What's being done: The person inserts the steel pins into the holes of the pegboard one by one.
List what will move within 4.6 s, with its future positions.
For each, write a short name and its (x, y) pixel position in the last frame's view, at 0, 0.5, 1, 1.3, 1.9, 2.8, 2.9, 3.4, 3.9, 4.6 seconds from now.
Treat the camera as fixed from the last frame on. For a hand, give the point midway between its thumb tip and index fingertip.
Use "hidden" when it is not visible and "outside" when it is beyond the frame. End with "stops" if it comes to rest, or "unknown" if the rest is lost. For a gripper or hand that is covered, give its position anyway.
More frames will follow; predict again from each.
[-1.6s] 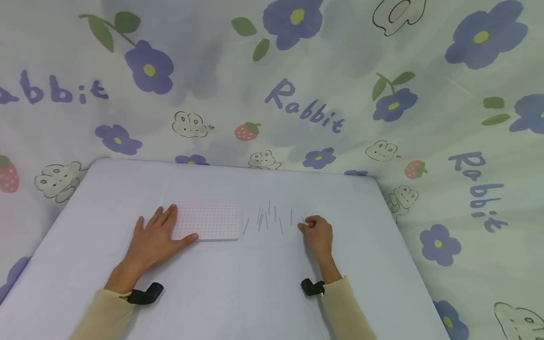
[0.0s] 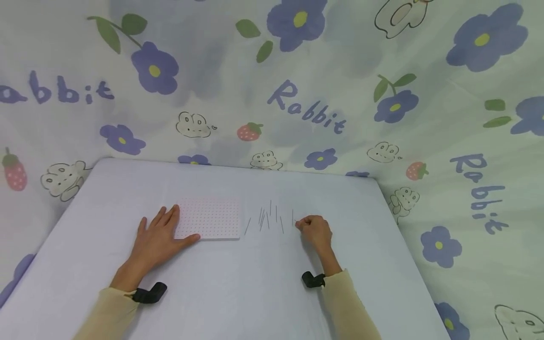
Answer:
thin steel pin: (296, 223) (259, 210) (231, 203) (226, 202) (217, 203) stops
right hand: (289, 225) (251, 212) (221, 206) (215, 205) (207, 204) stops

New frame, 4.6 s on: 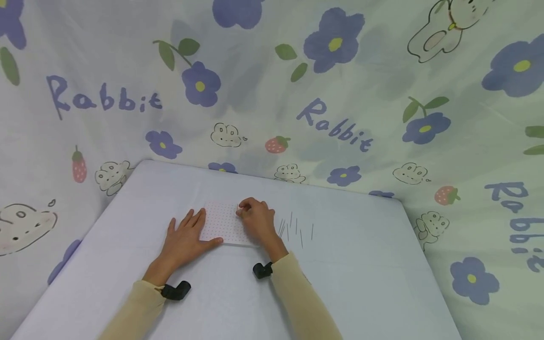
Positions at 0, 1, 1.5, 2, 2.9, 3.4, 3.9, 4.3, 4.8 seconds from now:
thin steel pin: (312, 231) (312, 231) (311, 230) (310, 229) (307, 230) (307, 230) (304, 228) (293, 216) (270, 206)
right hand: (229, 210) (301, 214) (304, 227) (302, 228) (300, 230) (300, 231) (297, 228) (286, 216) (261, 205)

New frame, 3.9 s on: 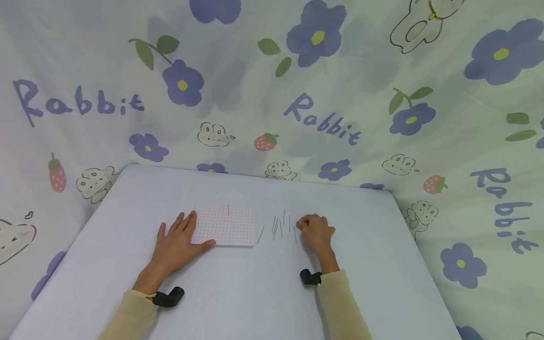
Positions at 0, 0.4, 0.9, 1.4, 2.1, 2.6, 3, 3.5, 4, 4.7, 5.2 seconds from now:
thin steel pin: (297, 225) (285, 213) (261, 205) (242, 202) (233, 207) stops
right hand: (290, 225) (278, 214) (252, 204) (232, 202) (223, 206) stops

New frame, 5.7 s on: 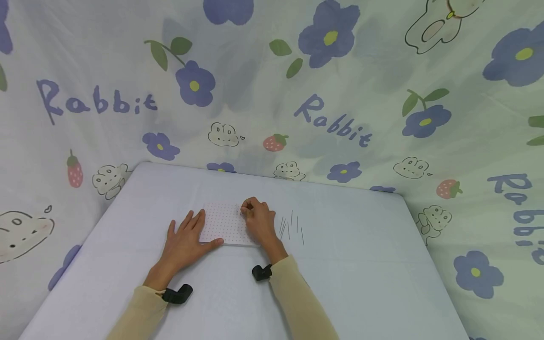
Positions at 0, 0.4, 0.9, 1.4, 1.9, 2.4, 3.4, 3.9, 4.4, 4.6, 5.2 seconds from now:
thin steel pin: (297, 223) (297, 223) (297, 223) (297, 223) (297, 223) (298, 231) (297, 232) (296, 231) (285, 219) (274, 210) (256, 201)
right hand: (232, 209) (248, 206) (280, 219) (291, 230) (290, 233) (289, 234) (289, 234) (289, 234) (276, 220) (266, 212) (247, 200)

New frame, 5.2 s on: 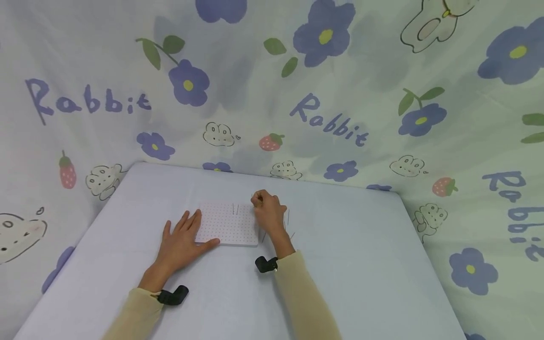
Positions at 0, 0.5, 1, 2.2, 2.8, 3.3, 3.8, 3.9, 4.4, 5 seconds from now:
thin steel pin: (252, 201) (246, 204) (242, 206) stops
right hand: (243, 200) (236, 202) (232, 202) (229, 208) (230, 209) (236, 210) (262, 211) (270, 212) (285, 226) (278, 240)

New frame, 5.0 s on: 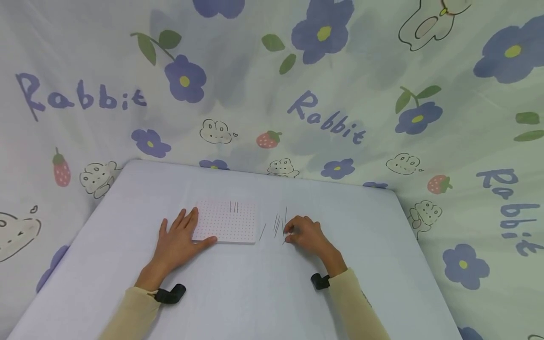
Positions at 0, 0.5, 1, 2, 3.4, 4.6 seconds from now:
thin steel pin: (286, 239) (287, 239) (286, 240) (286, 241) (277, 236) (248, 217)
right hand: (276, 238) (277, 241) (276, 243) (277, 245) (268, 238) (238, 218)

